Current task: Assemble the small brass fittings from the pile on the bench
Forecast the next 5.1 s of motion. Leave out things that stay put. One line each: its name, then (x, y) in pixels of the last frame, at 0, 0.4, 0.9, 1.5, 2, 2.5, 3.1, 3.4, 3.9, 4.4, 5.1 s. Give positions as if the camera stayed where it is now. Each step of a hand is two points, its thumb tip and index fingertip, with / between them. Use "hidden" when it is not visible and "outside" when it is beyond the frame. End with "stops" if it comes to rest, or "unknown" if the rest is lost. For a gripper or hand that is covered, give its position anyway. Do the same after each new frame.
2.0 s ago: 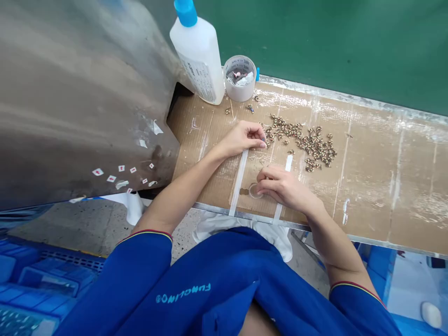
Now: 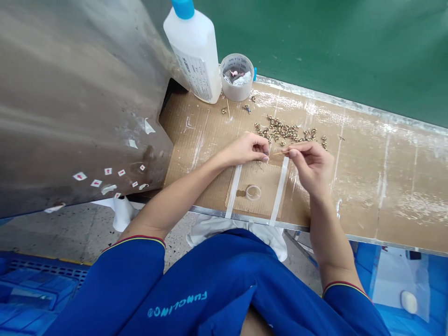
thin wooden glue pick: (277, 154) (252, 190) stops
small grey metal stem: (268, 156) (267, 154) (267, 149) (269, 147) (274, 149) (275, 149) (272, 151) (271, 154) (273, 149) (271, 153) (271, 146)
small brass fitting: hidden hidden (288, 155) (297, 144) (284, 145) (278, 146) (275, 150) (273, 154) (276, 149) (274, 152) (274, 146)
left hand: (269, 162)/(265, 159) (265, 159)/(265, 156) (267, 154)/(266, 152) (268, 152)/(268, 149) (274, 152)/(274, 152) (275, 151)/(272, 154) (271, 153)/(266, 157) (266, 155)/(265, 160) (272, 152)/(269, 155) (268, 153)/(264, 161) (275, 147)/(267, 153)
right hand: (289, 150)/(286, 155) (253, 194)/(251, 197) (286, 156)/(285, 157) (296, 142)/(295, 143) (283, 144)/(283, 144) (277, 146)/(277, 148) (272, 150)/(275, 155) (268, 154)/(275, 159) (276, 147)/(277, 151) (270, 151)/(274, 156) (267, 145)/(273, 148)

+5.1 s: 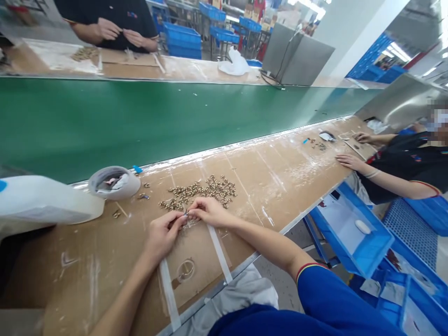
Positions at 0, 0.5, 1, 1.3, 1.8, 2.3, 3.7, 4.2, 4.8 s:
small grey metal stem: (186, 215) (188, 214) (186, 213) (184, 216) (184, 218) (185, 216) (246, 165) stops
small brass fitting: (188, 213) hidden hidden hidden (187, 217) (188, 214) (243, 166) stops
right hand: (183, 215)/(189, 215) (187, 215)/(191, 215) (176, 213)/(189, 211) (182, 214)/(188, 216) (183, 219)/(189, 220) (183, 215)/(193, 215) (247, 169)/(247, 168) stops

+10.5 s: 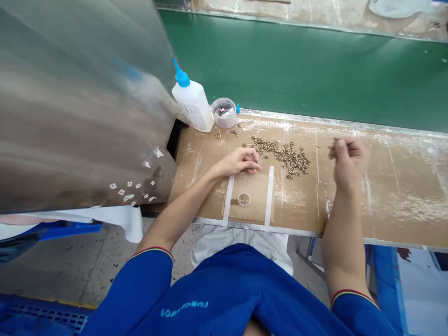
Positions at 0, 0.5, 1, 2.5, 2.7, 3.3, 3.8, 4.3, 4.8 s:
thin wooden glue pick: (244, 199) (245, 200) (246, 198) (266, 168) (265, 169) (265, 169) (264, 169) (246, 197) (245, 198)
left hand: (260, 168)/(256, 164) (262, 171)/(252, 168) (259, 168)/(253, 166) (257, 174)/(256, 173) (258, 174)/(256, 173) (257, 174)/(255, 174) (258, 174)/(256, 174) (260, 170)/(253, 168) (261, 168)/(253, 166)
right hand: (335, 142)/(329, 144) (244, 197)/(241, 197) (247, 194)/(244, 201) (271, 162)/(271, 165) (269, 164)/(268, 166) (267, 165)/(266, 168) (267, 165)/(266, 169) (248, 196)/(246, 201) (271, 157)/(266, 155)

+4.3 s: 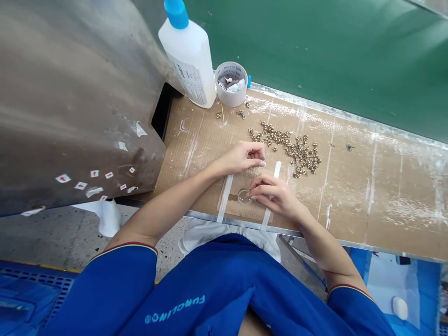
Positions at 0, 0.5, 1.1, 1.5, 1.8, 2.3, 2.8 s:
small brass fitting: hidden (279, 148) (277, 153) (270, 156) (269, 157) (267, 164) (269, 159)
right hand: (251, 196)/(247, 201) (280, 150)/(275, 147) (277, 154)/(275, 153) (269, 156)/(271, 158) (268, 159)/(270, 160) (263, 166)/(269, 169) (269, 159)/(271, 162)

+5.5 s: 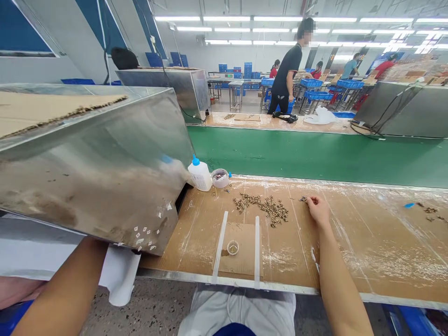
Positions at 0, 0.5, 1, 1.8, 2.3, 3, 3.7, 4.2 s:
thin wooden glue pick: (233, 246) (233, 246) (233, 246) (233, 246) (236, 245) (234, 245) (252, 215) (252, 218)
small grey metal stem: hidden hidden hidden (245, 210) (246, 215) (248, 217) (250, 222) (250, 222)
right hand: (305, 197)/(306, 201) (306, 198)/(306, 201) (307, 199)/(309, 202) (291, 194)/(291, 195) (235, 243)/(233, 245) (234, 244)/(236, 251) (255, 209)/(258, 213) (253, 213)/(256, 216)

